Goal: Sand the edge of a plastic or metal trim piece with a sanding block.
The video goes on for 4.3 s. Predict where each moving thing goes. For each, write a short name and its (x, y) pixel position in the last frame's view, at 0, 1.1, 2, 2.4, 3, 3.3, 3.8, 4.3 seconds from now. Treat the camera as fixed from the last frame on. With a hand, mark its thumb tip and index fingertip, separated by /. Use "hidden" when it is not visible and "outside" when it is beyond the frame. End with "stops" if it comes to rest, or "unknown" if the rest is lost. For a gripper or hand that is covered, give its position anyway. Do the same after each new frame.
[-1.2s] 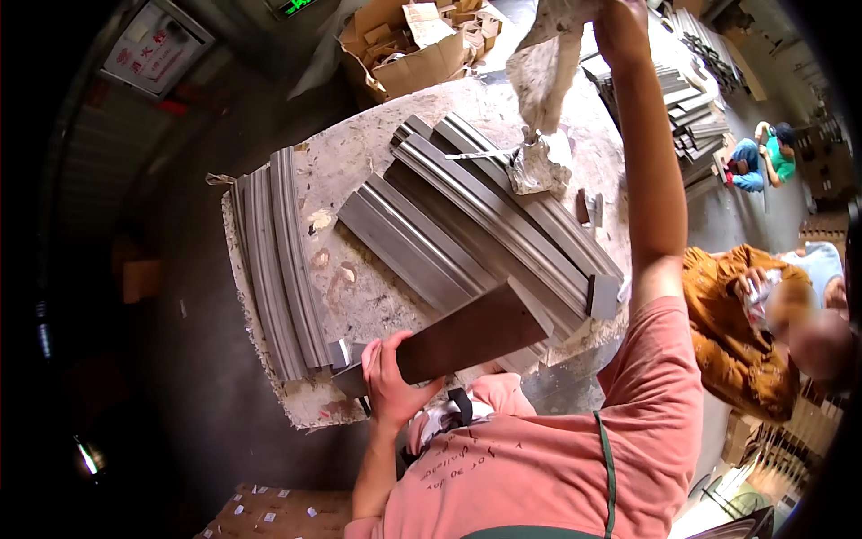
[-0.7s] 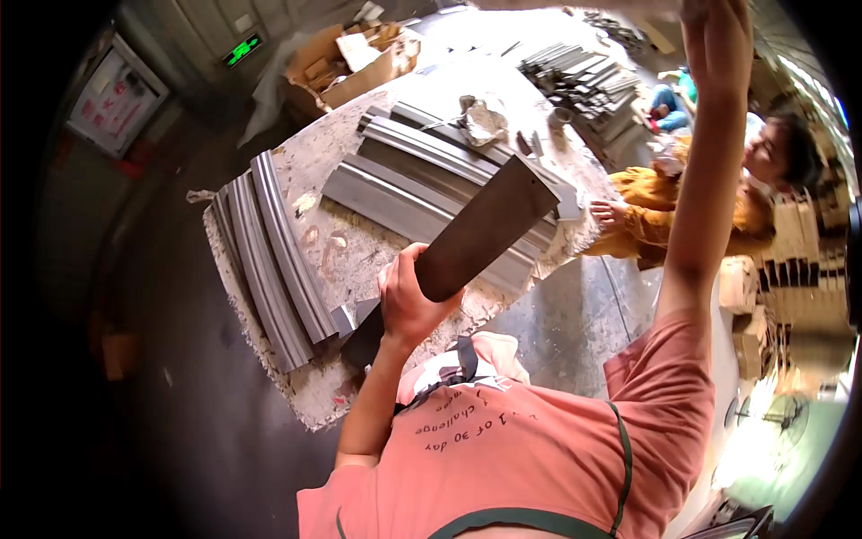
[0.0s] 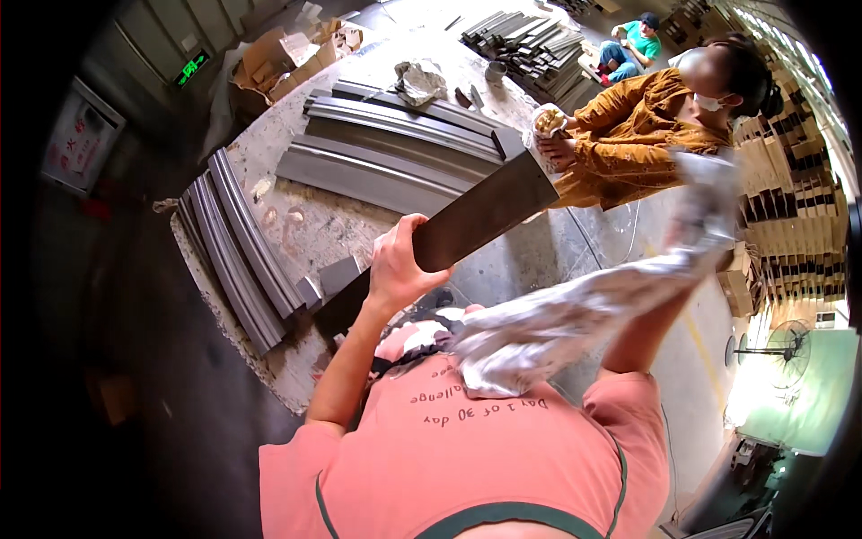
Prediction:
long flat gray metal trim piece: (442, 240) (448, 281) (396, 280) (351, 281) (362, 280) (360, 294) (354, 305) (352, 306)
stained white rag: (599, 303) (521, 274) (525, 213) (336, 287) (236, 336) (238, 353) (232, 336) (226, 329)
left hand: (448, 264)/(427, 221) (411, 324)/(414, 321) (403, 280)/(409, 275) (387, 281)/(384, 261) (386, 310)/(399, 304) (375, 329)/(385, 320) (380, 331)/(382, 316) (394, 325)/(383, 302)
right hand: (713, 192)/(712, 173) (547, 247)/(546, 243) (537, 207)/(527, 188) (357, 282)/(324, 257) (257, 338)/(238, 335) (259, 353)/(241, 356) (253, 336)/(233, 334) (254, 332)/(222, 322)

